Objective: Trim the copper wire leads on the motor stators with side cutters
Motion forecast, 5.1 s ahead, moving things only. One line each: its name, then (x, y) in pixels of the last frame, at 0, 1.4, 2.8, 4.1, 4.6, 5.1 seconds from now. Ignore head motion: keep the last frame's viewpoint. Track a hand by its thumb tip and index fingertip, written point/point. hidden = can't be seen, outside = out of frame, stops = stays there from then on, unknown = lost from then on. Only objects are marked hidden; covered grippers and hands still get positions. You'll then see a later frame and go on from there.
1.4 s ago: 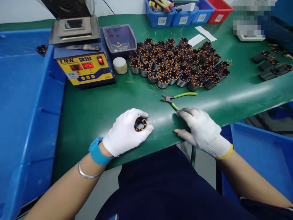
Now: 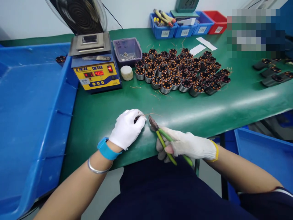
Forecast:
green-handled side cutters: (164, 138) (159, 122) (164, 114) (174, 106) stops
copper-wound motor stator: (138, 120) (201, 122) hidden hidden hidden hidden
left hand: (143, 117)/(144, 120) (129, 97)/(126, 97) (144, 152)/(147, 112) (155, 130)/(139, 102) (151, 134)/(138, 100) (151, 138)/(135, 97)
right hand: (162, 154)/(158, 145) (198, 122)/(195, 112) (168, 126)/(166, 114) (156, 124)/(157, 124) (148, 122)/(146, 123) (144, 124)/(143, 118)

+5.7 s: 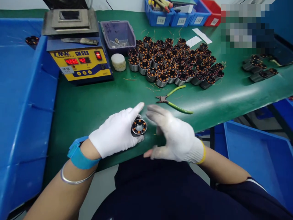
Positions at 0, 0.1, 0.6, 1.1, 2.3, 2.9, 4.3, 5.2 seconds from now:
copper-wound motor stator: (139, 127) (138, 127) (139, 129) (138, 127) (139, 128) (138, 129) (144, 130) (146, 129)
left hand: (141, 135)/(142, 103) (142, 140)/(143, 106) (145, 130)/(147, 124) (149, 131)/(145, 121) (152, 141)/(141, 121) (149, 140)/(142, 118) (146, 130)/(148, 127) (148, 127)/(150, 128)
right hand: (143, 143)/(145, 113) (143, 140)/(143, 118) (150, 127)/(150, 129) (149, 134)/(145, 117) (166, 130)/(167, 101) (149, 135)/(147, 127) (155, 127)/(158, 132) (162, 139)/(154, 130)

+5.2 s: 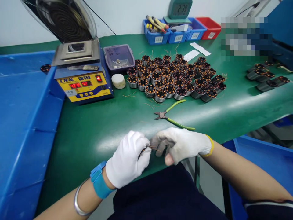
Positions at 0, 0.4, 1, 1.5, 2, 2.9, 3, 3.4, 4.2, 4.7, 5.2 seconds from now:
green-handled side cutters: (170, 115) (170, 115) (170, 115) (170, 115) (170, 115) (170, 115) (170, 115) (170, 115) (170, 115) (168, 121) (167, 115)
copper-wound motor stator: (144, 150) (143, 151) (138, 147) (137, 152) (139, 149) (137, 151) (141, 142) (136, 139) (129, 138) (124, 134) (124, 134)
left hand: (147, 148)/(148, 150) (145, 150)/(147, 146) (144, 143)/(146, 136) (136, 156)/(132, 166) (143, 163)/(137, 164) (148, 155)/(151, 142) (147, 147)/(146, 131) (144, 145)/(142, 125) (133, 140)/(133, 135) (132, 132)/(132, 136) (134, 131)/(133, 135)
right hand: (160, 165)/(153, 151) (145, 151)/(153, 157) (150, 146)/(154, 154) (146, 140)/(152, 151) (147, 140)/(153, 152) (149, 146)/(154, 150) (147, 139)/(152, 146) (147, 138)/(145, 131) (177, 140)/(178, 124) (180, 132)/(175, 117) (171, 122)/(170, 110)

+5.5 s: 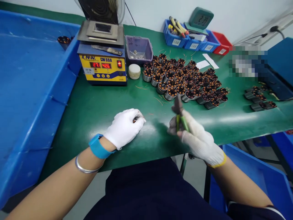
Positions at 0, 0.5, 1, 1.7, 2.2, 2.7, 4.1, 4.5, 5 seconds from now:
green-handled side cutters: (180, 117) (160, 138) (161, 128) (187, 115) stops
copper-wound motor stator: (135, 120) (136, 121) (133, 128) (178, 143) (213, 101) hidden hidden hidden hidden
copper-wound motor stator: hidden hidden hidden hidden hidden (214, 109) (146, 135) stops
left hand: (143, 120)/(141, 123) (141, 119)/(142, 124) (138, 109)/(136, 108) (141, 103)/(135, 99) (143, 108)/(137, 105) (151, 118)/(141, 105) (149, 142)/(151, 113) (152, 143)/(154, 122) (154, 143)/(148, 132)
right hand: (176, 132)/(171, 109) (158, 149)/(146, 135) (161, 138)/(154, 123) (175, 149)/(170, 133) (207, 104)/(212, 98) (202, 112)/(205, 110) (153, 135)/(147, 123) (162, 141)/(154, 128) (167, 141)/(157, 132)

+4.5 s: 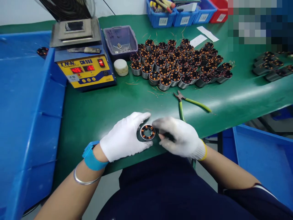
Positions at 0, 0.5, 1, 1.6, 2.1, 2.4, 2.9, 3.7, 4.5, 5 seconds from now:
copper-wound motor stator: (146, 133) (145, 132) (144, 131) (141, 133) stops
left hand: (151, 139)/(150, 117) (153, 138)/(146, 128) (144, 128)/(145, 126) (133, 114)/(134, 100) (147, 141)/(141, 102) (149, 140)/(141, 100) (150, 142)/(142, 101) (148, 141)/(145, 104) (147, 141)/(146, 106) (146, 139)/(145, 104)
right hand: (161, 135)/(149, 124) (166, 135)/(155, 127) (146, 137)/(142, 114) (143, 133)/(141, 112) (150, 127)/(144, 108) (149, 125)/(141, 115) (147, 136)/(152, 124) (147, 132)/(149, 131) (159, 127)/(164, 129) (150, 131)/(144, 119)

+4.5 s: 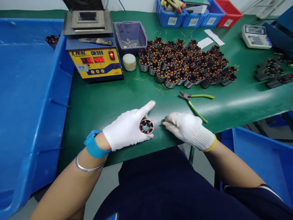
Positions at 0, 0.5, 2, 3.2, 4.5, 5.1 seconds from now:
left hand: (152, 135)/(153, 101) (151, 133)/(152, 100) (149, 132)/(152, 101) (150, 132)/(152, 102) (154, 126)/(154, 127) (152, 126)/(155, 118)
right hand: (164, 123)/(168, 126) (156, 126)/(150, 114) (154, 126)/(151, 123) (155, 130)/(150, 124) (171, 118)/(166, 114) (156, 126)/(160, 131)

